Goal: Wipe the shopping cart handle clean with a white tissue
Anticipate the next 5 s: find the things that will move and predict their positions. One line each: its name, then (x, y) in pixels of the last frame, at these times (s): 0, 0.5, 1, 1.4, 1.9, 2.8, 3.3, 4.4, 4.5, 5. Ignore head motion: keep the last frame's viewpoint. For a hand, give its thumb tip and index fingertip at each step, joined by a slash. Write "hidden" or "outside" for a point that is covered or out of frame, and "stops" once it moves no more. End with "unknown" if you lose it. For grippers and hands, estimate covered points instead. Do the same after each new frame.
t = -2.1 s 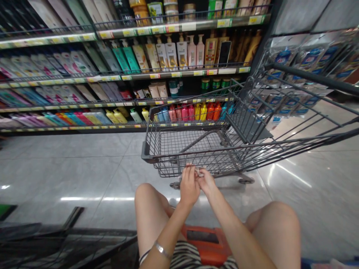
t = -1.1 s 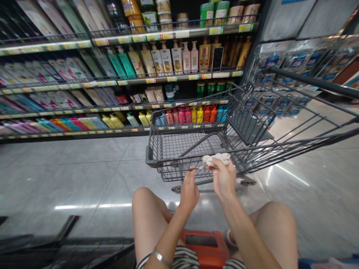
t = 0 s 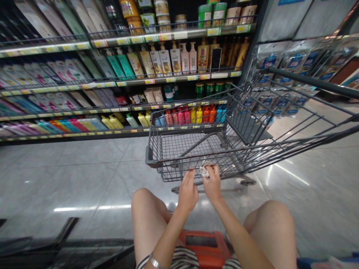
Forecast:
white tissue: (205, 171) (206, 172) (195, 168) (198, 178) (200, 161) (196, 172) (224, 156) (249, 139) (241, 139) (203, 154)
left hand: (191, 185)/(196, 170) (187, 183)/(189, 167) (188, 181)/(190, 167) (188, 182)/(190, 167) (189, 182)/(191, 167) (187, 182)/(191, 168) (187, 183)/(190, 168) (189, 183)/(192, 167) (190, 183)/(193, 167) (192, 183)/(195, 169)
right hand: (206, 172)/(202, 166) (206, 176)/(203, 169) (195, 174)/(192, 169) (199, 179)/(194, 177) (200, 165)/(197, 162) (197, 177)/(192, 173) (220, 161)/(222, 155) (246, 135)/(245, 140) (241, 138)/(241, 142) (210, 159)/(200, 156)

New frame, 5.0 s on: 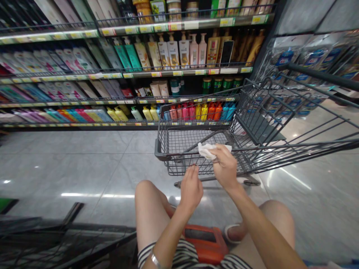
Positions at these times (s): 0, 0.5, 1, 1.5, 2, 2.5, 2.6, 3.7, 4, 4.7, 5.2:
white tissue: (210, 151) (192, 155) (219, 133) (192, 149) (214, 147) (258, 145) (288, 143) (227, 158) (233, 154) (229, 168) (229, 156)
left hand: (196, 179)/(199, 165) (181, 169)/(182, 153) (181, 165)/(184, 149) (182, 165)/(185, 148) (189, 165)/(188, 148) (189, 164)/(195, 148) (189, 164)/(195, 148) (193, 165)/(195, 148) stops
right hand: (216, 156)/(207, 152) (192, 167)/(187, 154) (218, 139)/(212, 135) (200, 151)/(191, 150) (221, 153)/(213, 147) (257, 155)/(252, 146) (284, 150)/(283, 142) (230, 155)/(239, 154) (232, 149)/(242, 153) (229, 162)/(236, 166) (229, 150)/(234, 153)

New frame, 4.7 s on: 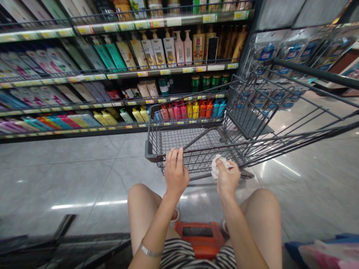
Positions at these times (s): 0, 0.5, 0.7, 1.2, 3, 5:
white tissue: (219, 165) (217, 153) (217, 153) (207, 168) (202, 171) (194, 173)
left hand: (182, 165)/(182, 148) (183, 165)/(183, 148) (184, 165)/(183, 148) (182, 165)/(183, 148) (184, 163)/(185, 162) (185, 163)/(185, 163)
right hand: (218, 159)/(225, 162) (216, 147)/(222, 150) (216, 146)/(225, 150) (207, 161)/(215, 163) (203, 168)/(207, 167) (193, 171)/(197, 168)

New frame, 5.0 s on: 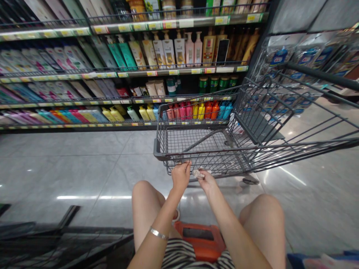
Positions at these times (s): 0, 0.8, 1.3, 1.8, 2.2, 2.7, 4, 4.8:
white tissue: (199, 174) (195, 177) (196, 173) (198, 180) (197, 175) (191, 177) (188, 175) (215, 161)
left hand: (190, 163)/(190, 163) (190, 163)/(190, 164) (190, 164)/(190, 165) (190, 166)/(192, 164) (187, 172)/(193, 166) (181, 172)/(178, 163) (176, 177)/(180, 164) (177, 176)/(180, 165)
right hand: (198, 172)/(202, 169) (195, 174)/(198, 171) (196, 169)/(199, 168) (197, 177)/(200, 174) (197, 171)/(199, 169) (189, 171)/(193, 170) (187, 169)/(190, 168) (217, 157)/(219, 155)

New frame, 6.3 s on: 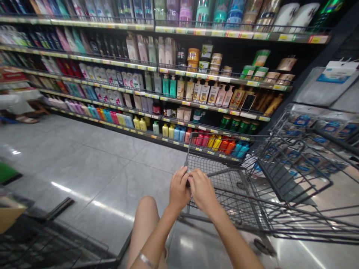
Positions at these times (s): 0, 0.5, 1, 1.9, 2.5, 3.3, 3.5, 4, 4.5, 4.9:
white tissue: (189, 175) (210, 188) (249, 192) (220, 182) (219, 186) (219, 185) (218, 184) (251, 180) (221, 185) (238, 180)
left hand: (185, 185)/(191, 174) (184, 186)/(191, 176) (181, 186)/(190, 175) (200, 187)/(206, 180) (201, 188)/(207, 180) (209, 188)/(207, 182) (208, 188)/(207, 182) (208, 186)/(205, 183) stops
right hand: (190, 178)/(186, 178) (208, 184)/(210, 186) (249, 193)/(248, 193) (226, 193)/(219, 185) (229, 192)/(214, 186) (222, 197)/(215, 187) (222, 191)/(215, 187) (252, 176)/(248, 177) (222, 193)/(217, 187) (240, 174)/(235, 175)

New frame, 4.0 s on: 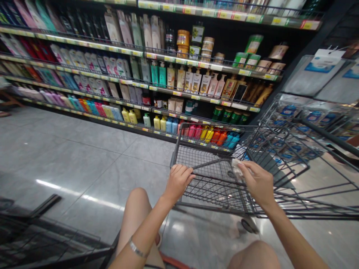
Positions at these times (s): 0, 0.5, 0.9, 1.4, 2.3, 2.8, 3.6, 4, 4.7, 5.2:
white tissue: (237, 168) (209, 174) (224, 168) (244, 185) (232, 173) (243, 184) (224, 179) (282, 188) (224, 185) (267, 207)
gray wire shopping cart: (245, 173) (246, 173) (246, 172) (245, 172) (246, 171) (254, 168) (253, 167) (252, 163) stops
left hand: (196, 176)/(194, 173) (196, 175)/(194, 173) (196, 174)/(193, 172) (191, 169)/(190, 168) (191, 171)/(190, 168) (200, 172)/(202, 163) (216, 180)/(218, 174) (218, 179)/(218, 173) (216, 175)/(217, 171) (214, 176)/(213, 170)
right hand: (238, 164)/(234, 165) (209, 182)/(204, 176) (227, 162)/(222, 164) (246, 182)/(242, 181) (236, 163)/(230, 162) (241, 188)/(238, 178) (228, 182)/(218, 178) (279, 187)/(281, 182) (226, 178)/(221, 179) (271, 204)/(266, 203)

